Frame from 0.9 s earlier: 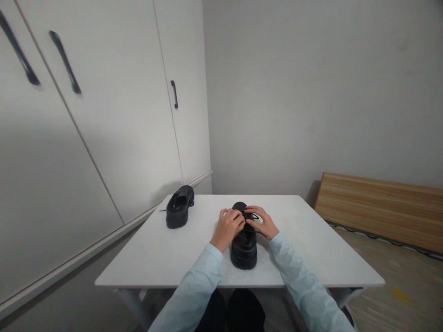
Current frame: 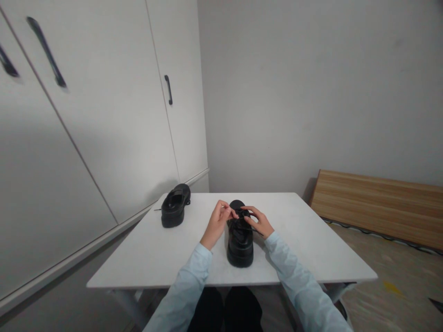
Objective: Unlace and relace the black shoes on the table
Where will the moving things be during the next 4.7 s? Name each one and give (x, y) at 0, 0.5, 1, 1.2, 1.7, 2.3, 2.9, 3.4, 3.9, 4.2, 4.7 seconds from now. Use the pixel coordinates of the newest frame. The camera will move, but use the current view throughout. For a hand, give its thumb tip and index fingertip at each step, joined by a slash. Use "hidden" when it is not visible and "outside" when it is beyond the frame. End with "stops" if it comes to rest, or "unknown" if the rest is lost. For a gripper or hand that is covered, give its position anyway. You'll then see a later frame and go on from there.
left hand: (231, 208)/(230, 211) (239, 216)/(238, 220) (235, 220)/(233, 224) (236, 223)/(236, 223) (234, 201)/(233, 204) (236, 207)/(233, 208) (235, 207)/(233, 209) (230, 207)/(230, 211) (230, 208)/(229, 212) (231, 208)/(235, 208) (239, 211)/(238, 212)
right hand: (245, 217)/(241, 209) (245, 218)/(242, 209) (244, 219)/(243, 209) (245, 217)/(243, 208) (250, 212)/(245, 211) (246, 207)/(245, 210) (241, 208)/(243, 210) (246, 208)/(249, 212) (246, 209)/(248, 213) (246, 210)/(244, 210) (242, 211)/(245, 214)

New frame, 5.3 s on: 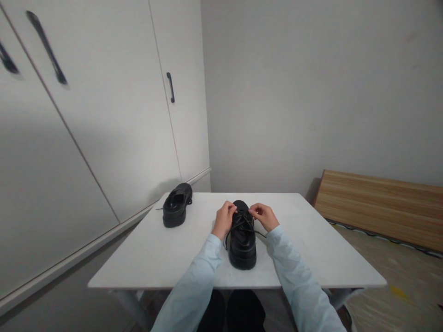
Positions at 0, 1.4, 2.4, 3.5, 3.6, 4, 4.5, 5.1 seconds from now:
left hand: (234, 207)/(235, 211) (235, 209)/(235, 211) (231, 210)/(230, 214) (243, 215)/(241, 214) (243, 215)/(241, 215) (233, 208)/(233, 212) (240, 210)/(238, 211) (242, 214)/(240, 215)

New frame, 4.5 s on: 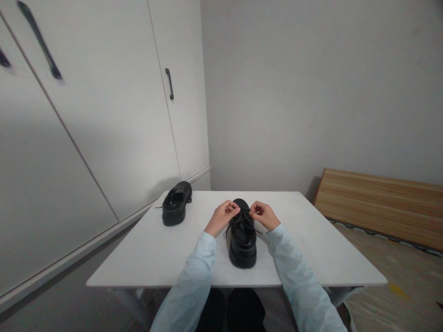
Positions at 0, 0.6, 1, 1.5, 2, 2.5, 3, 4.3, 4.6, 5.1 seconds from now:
left hand: (239, 209)/(238, 209) (241, 212)/(240, 213) (241, 211)/(239, 213) (238, 208)/(236, 211) (238, 205)/(235, 209) (234, 204)/(232, 208) (232, 204)/(229, 210) (246, 224)/(239, 218) (242, 220)/(240, 217) (239, 209)/(238, 210)
right hand: (248, 213)/(252, 213) (242, 210)/(250, 214) (243, 210)/(250, 215) (246, 209)/(252, 214) (248, 206)/(254, 212) (249, 205)/(255, 211) (248, 206)/(256, 212) (250, 220)/(260, 224) (249, 231)/(257, 230) (251, 214)/(252, 217)

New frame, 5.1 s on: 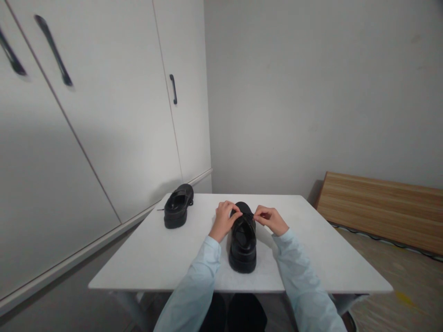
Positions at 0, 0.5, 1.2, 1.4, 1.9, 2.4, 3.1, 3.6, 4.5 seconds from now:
left hand: (241, 213)/(240, 214) (233, 204)/(231, 207) (241, 209)/(240, 205) (243, 210)/(242, 208) (246, 213)/(245, 214) (248, 218)/(244, 212) (242, 211)/(239, 210) (239, 208)/(240, 206) (227, 202)/(221, 200)
right hand: (253, 218)/(254, 221) (274, 204)/(272, 207) (258, 209)/(258, 212) (251, 215)/(250, 216) (251, 212)/(250, 214) (249, 212)/(249, 215) (249, 213)/(249, 216) (252, 210)/(252, 213) (265, 204)/(265, 207)

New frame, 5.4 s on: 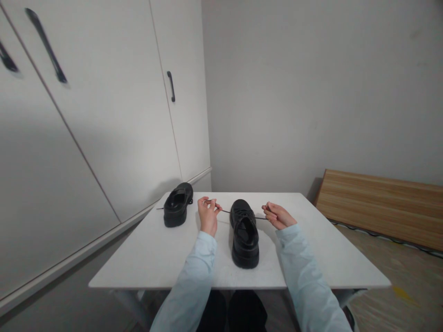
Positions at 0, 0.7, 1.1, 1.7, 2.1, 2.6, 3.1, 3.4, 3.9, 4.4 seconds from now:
left hand: (216, 200)/(208, 199) (212, 198)/(205, 197) (221, 199)/(213, 193) (242, 214)/(240, 214) (243, 215)/(240, 214) (242, 213)/(240, 215) (241, 216)/(240, 216) (237, 218)/(239, 216) (231, 213)/(235, 217) (238, 212)/(243, 209)
right hand: (267, 204)/(266, 208) (272, 203)/(273, 207) (265, 201)/(266, 202) (250, 222)/(255, 221) (254, 216)/(257, 222) (254, 219)/(245, 218) (251, 213)/(244, 210) stops

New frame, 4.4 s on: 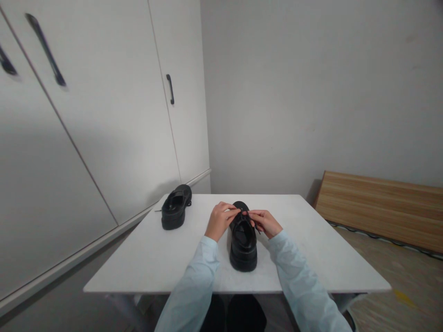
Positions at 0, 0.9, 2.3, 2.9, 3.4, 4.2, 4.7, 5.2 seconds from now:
left hand: (237, 214)/(242, 211) (244, 216)/(243, 214) (240, 218)/(241, 217) (241, 216)/(238, 219) (239, 214)/(235, 219) (235, 218)/(233, 222) (235, 217)/(233, 223) (227, 207)/(229, 211)
right hand: (248, 214)/(242, 214) (245, 218)/(242, 216) (247, 218)/(249, 218) (247, 216)/(251, 220) (248, 214)/(253, 221) (251, 219)/(256, 224) (250, 218)/(255, 224) (258, 203)/(256, 204)

